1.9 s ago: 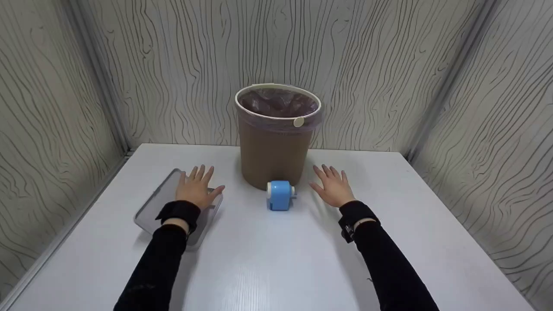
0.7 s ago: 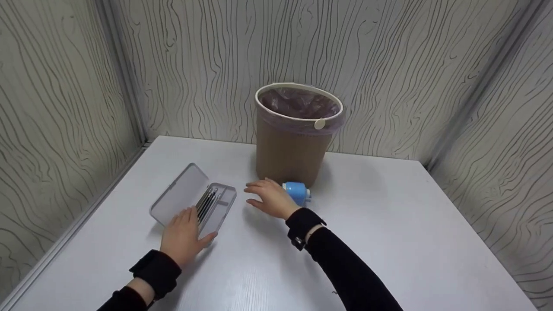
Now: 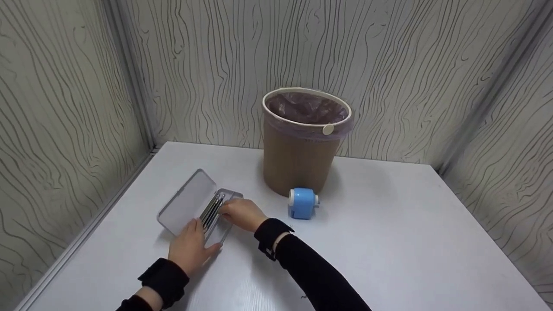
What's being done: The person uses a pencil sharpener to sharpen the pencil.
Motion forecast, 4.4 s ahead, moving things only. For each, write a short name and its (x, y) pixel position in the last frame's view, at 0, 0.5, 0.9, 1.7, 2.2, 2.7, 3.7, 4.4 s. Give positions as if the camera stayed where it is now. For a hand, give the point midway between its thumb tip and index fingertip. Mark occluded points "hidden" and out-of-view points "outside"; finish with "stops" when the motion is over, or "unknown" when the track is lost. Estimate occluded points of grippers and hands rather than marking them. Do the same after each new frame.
dark wooden pencil: (213, 213) (213, 213) (213, 213) (207, 224) (206, 226) (207, 225) (212, 208) (239, 196)
left hand: (216, 239) (216, 240) (215, 241) (216, 241) (216, 242) (216, 241) (217, 240) (226, 230)
right hand: (229, 222) (223, 224) (223, 222) (218, 224) (217, 228) (219, 225) (224, 209) (245, 199)

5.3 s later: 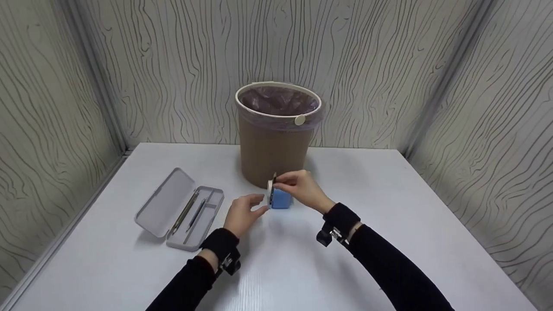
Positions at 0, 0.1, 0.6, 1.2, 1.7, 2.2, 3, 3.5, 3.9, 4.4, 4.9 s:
dark wooden pencil: (272, 190) (275, 192) (283, 197) (283, 199) (281, 203) (282, 205) (281, 206) (280, 212) (272, 212) stops
left hand: (274, 210) (279, 210) (290, 215) (285, 220) (280, 219) (281, 220) (281, 217) (278, 222) (270, 222) stops
right hand: (280, 193) (284, 194) (290, 199) (297, 199) (297, 204) (302, 206) (298, 215) (297, 223) (302, 216) (294, 196) (285, 196)

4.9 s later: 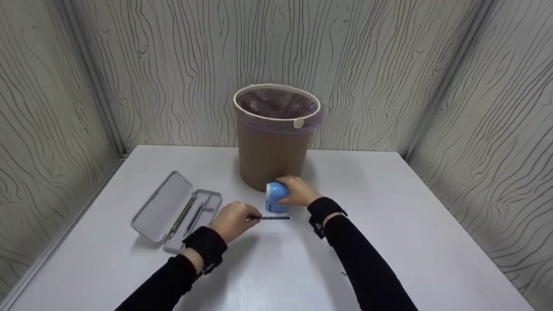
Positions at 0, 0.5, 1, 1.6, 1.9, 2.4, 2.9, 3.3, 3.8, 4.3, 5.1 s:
blue hand-crank pencil sharpener: (277, 197) (278, 198) (289, 206) (300, 217) (300, 221) (297, 223) stops
right hand: (283, 199) (284, 202) (295, 211) (306, 222) (306, 227) (303, 229) (303, 230) stops

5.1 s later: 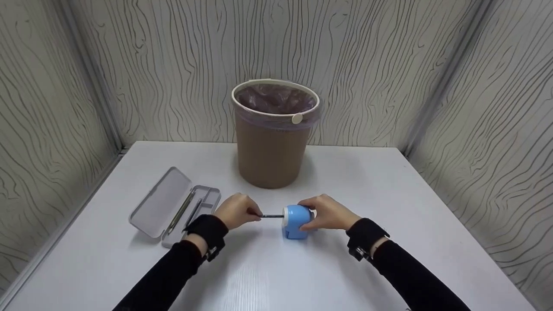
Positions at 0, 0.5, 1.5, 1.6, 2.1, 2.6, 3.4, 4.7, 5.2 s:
left hand: (267, 226) (273, 226) (275, 226) (275, 226) (281, 224) (297, 224) (304, 230) (292, 231) (292, 231)
right hand: (305, 228) (304, 227) (304, 228) (304, 228) (304, 229) (304, 229) (304, 229) (315, 236) (314, 235)

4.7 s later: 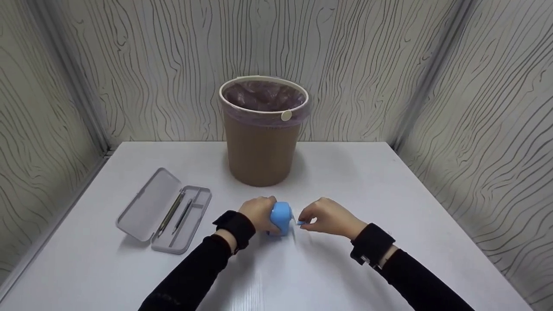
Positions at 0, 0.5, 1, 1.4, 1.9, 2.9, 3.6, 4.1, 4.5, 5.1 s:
right hand: (307, 232) (307, 231) (307, 222) (306, 216) (305, 208) (301, 225) (305, 237) (306, 241) (307, 239) (308, 235)

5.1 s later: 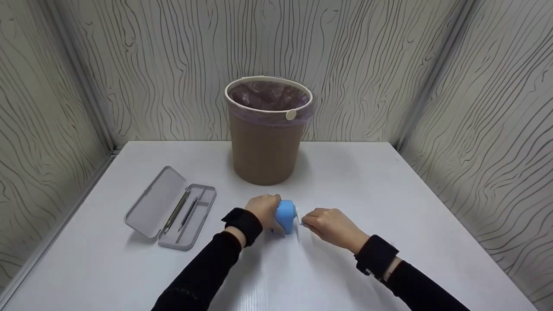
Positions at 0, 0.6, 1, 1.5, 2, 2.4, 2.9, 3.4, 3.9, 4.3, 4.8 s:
right hand: (312, 233) (311, 215) (309, 208) (310, 205) (307, 205) (306, 212) (309, 220) (308, 228) (309, 234) stops

